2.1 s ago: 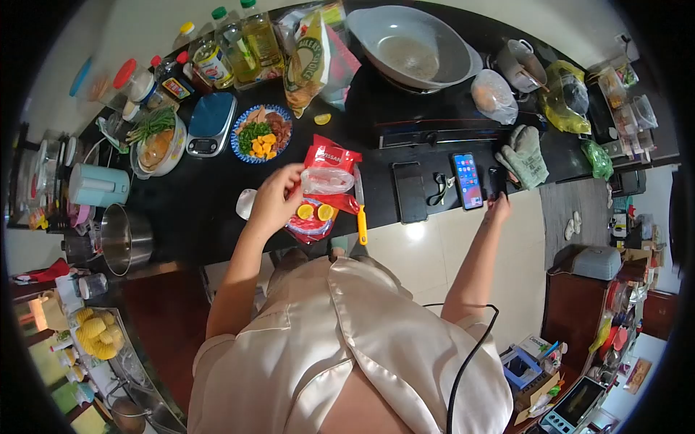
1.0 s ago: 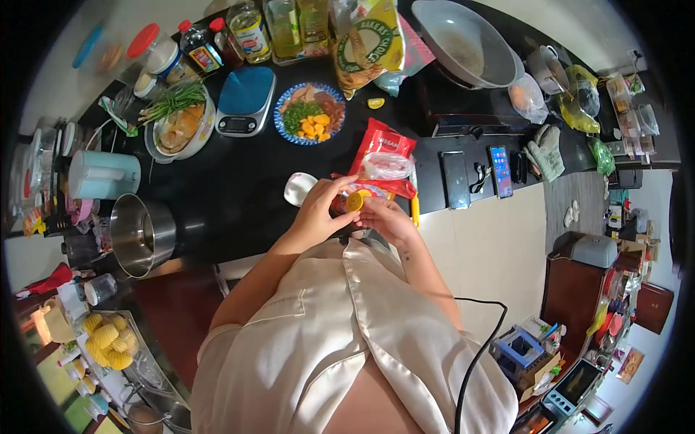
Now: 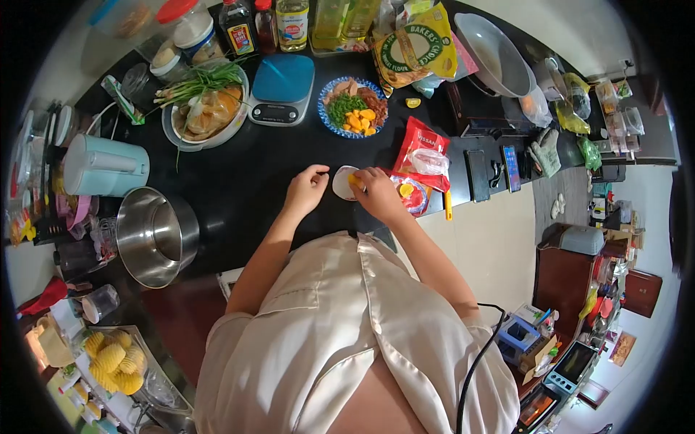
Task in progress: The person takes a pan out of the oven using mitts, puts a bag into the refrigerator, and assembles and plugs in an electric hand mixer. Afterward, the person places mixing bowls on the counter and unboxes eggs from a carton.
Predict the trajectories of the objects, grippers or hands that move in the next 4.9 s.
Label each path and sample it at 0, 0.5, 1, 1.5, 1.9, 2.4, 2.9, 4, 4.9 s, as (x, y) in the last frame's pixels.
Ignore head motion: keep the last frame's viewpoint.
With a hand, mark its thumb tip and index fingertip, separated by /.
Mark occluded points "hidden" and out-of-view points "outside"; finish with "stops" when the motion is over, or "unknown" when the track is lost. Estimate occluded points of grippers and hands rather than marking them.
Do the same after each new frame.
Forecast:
lemon half: (354, 180) (348, 179) (349, 180) (356, 179) (348, 176) (351, 178) (352, 178) (354, 175) (394, 181)
left hand: (326, 179)/(324, 172) (285, 176)/(287, 170) (281, 193)/(278, 189) (294, 200)/(290, 201) (341, 111)/(336, 110) (342, 111)/(340, 109) (337, 119)/(335, 116) (313, 161)/(312, 158) (404, 198)/(404, 183)
right hand: (354, 187)/(359, 176) (346, 184)/(355, 179) (347, 183)/(357, 182) (352, 183)/(362, 181) (348, 182)/(356, 180) (348, 181)/(362, 185) (349, 180)/(361, 183) (350, 178)/(362, 179) (428, 198)/(429, 198)

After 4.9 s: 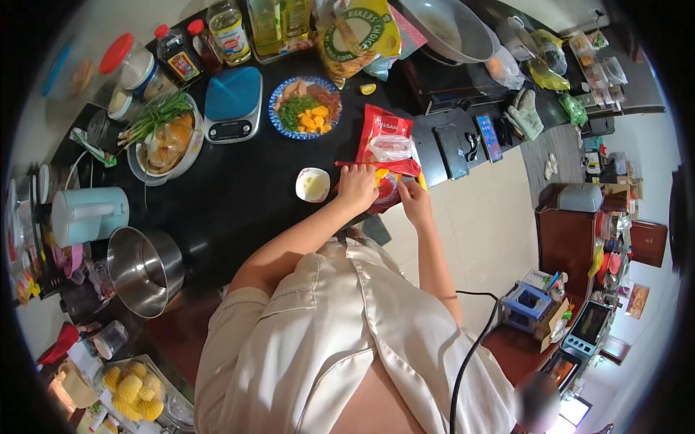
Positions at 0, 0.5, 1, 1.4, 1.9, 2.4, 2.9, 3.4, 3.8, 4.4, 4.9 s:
lemon half: (353, 179) (375, 180) stops
lemon half: (380, 174) (352, 183) (318, 186) (310, 187) (303, 187) (299, 189) hidden hidden hidden (379, 174) (386, 172)
left hand: (372, 190)/(369, 174) (347, 184)/(350, 188) (305, 193)/(311, 193) (286, 187)/(289, 185) (287, 188)/(290, 185) (294, 193)/(296, 181) (301, 193)/(302, 186) (302, 189)/(303, 183) (303, 186)/(302, 182) (299, 190)/(298, 184) (304, 184)/(302, 176)
right hand: (397, 185)/(400, 185) (354, 194)/(359, 178) (322, 191)/(325, 179) (313, 191)/(319, 187) (306, 190)/(316, 187) (306, 192)/(311, 185) (314, 194)/(319, 188) (319, 186)/(320, 183) (315, 185)/(320, 182) (380, 183)/(386, 173) (423, 196)/(429, 185)

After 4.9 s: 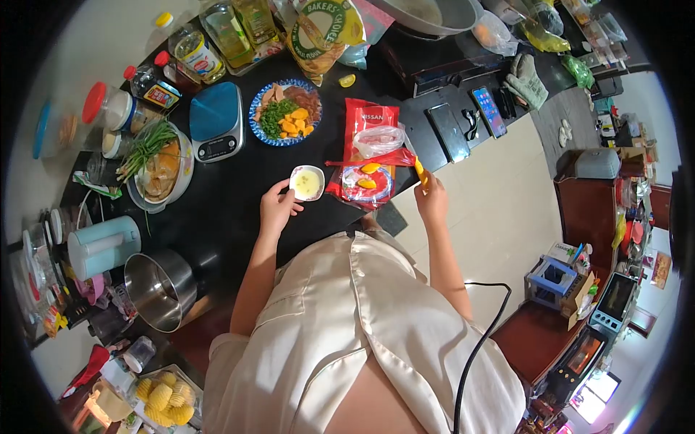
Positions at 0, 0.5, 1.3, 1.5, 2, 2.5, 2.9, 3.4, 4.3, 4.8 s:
small white bowl: (307, 183) (340, 174) (358, 177) stops
yellow-handled knife: (416, 159) (457, 168) (409, 193) (408, 188) (410, 182) (410, 181) (418, 179) (410, 192) (408, 181) (405, 188)
left hand: (294, 190)/(292, 181) (322, 177)/(323, 167) (341, 179)/(343, 170) unknown
right hand: (420, 185)/(426, 172) (482, 186)/(475, 178) (438, 189)/(429, 190) (440, 188)/(431, 187) (440, 185)/(430, 183) (438, 185)/(430, 183) (446, 186)/(437, 183) (438, 188)/(431, 189) stops

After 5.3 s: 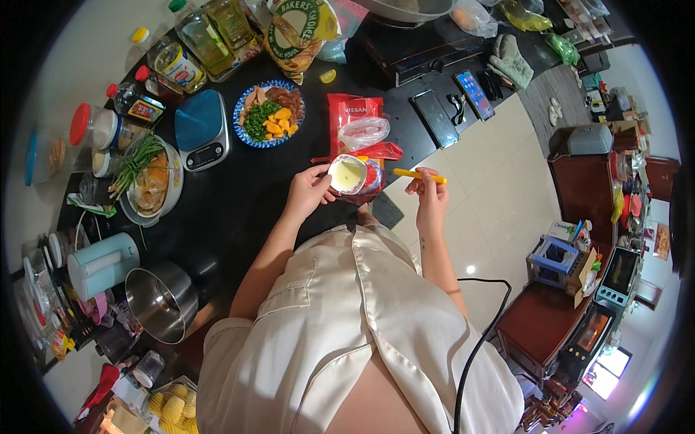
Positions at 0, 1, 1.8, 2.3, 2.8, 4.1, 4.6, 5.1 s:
small white bowl: (347, 175) (348, 175) (348, 175) (348, 175) (348, 174) (293, 165) (305, 150) (305, 148)
yellow-handled knife: (395, 171) (396, 173) (394, 173) (397, 173) (398, 171) (404, 161) (434, 151) (421, 69)
left hand: (331, 177)/(332, 168) (332, 177)/(333, 168) (332, 177)/(333, 169) (331, 177)/(332, 168) (331, 177)/(333, 168) (281, 174)/(279, 167) (294, 161)/(289, 158) (319, 186)/(310, 182)
right hand: (427, 172)/(417, 171) (427, 171)/(418, 171) (426, 171)/(416, 171) (430, 171)/(420, 172) (430, 170)/(420, 170) (442, 154)/(432, 156) (464, 153)/(459, 151) (445, 79)/(442, 77)

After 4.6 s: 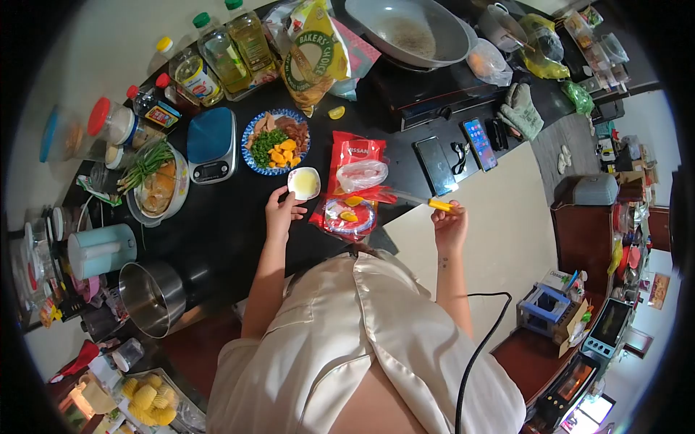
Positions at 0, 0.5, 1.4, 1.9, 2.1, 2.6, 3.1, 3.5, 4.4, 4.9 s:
yellow-handled knife: (426, 202) (426, 118) (416, 97) stops
red sausage package: (352, 187) (352, 187) (364, 182) (369, 179) (367, 178) (369, 175) (367, 175) (374, 175) (401, 155) (401, 155)
clear plastic bag: (362, 175) (362, 175) (362, 175) (367, 167) (362, 174) (365, 169) (360, 162) (378, 155) (377, 162) (375, 170)
left hand: (293, 192)/(289, 188) (313, 220)/(305, 214) (343, 214)/(343, 212) (348, 211)/(349, 202) (347, 210)/(348, 200) (346, 205)/(347, 196) (349, 204)/(348, 196) (351, 202)/(349, 194) (368, 185)/(355, 185) (351, 179)/(358, 168)
right hand: (456, 206)/(451, 204) (449, 129)/(446, 127) (451, 123)/(454, 123) (377, 155)/(387, 154) (367, 167)/(384, 152) (376, 160)/(392, 144) (373, 168)/(376, 156) (387, 152)/(386, 153) (387, 166)/(394, 162) (395, 161)/(393, 160)

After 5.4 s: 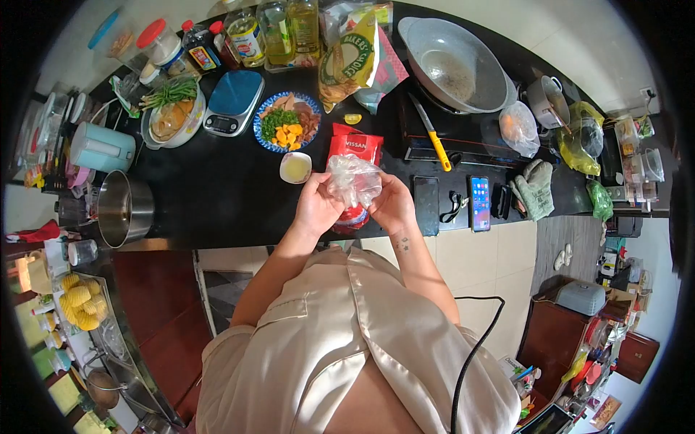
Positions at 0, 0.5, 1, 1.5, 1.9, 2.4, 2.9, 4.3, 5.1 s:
red sausage package: (354, 158) (354, 158) (354, 158) (354, 158) (354, 158) (344, 164) (347, 164) (355, 172) (340, 194)
clear plastic bag: (354, 180) (352, 185) (354, 189) (352, 193) (356, 189) (337, 195) (341, 189) hidden hidden
left hand: (322, 173)/(338, 166) (321, 173)/(338, 167) (332, 172)/(344, 161) (335, 182)/(343, 177) (337, 180)/(346, 181) (299, 216)/(290, 208) (323, 204)/(327, 209) (349, 186)/(343, 177) (346, 196)/(340, 197)
right hand: (384, 173)/(370, 168) (380, 171)/(362, 165) (378, 173)/(371, 172) (372, 183)/(368, 177) (383, 169)/(374, 164) (351, 204)/(362, 205) (351, 191)/(354, 177) (372, 177)/(368, 173) (352, 203)/(352, 194)

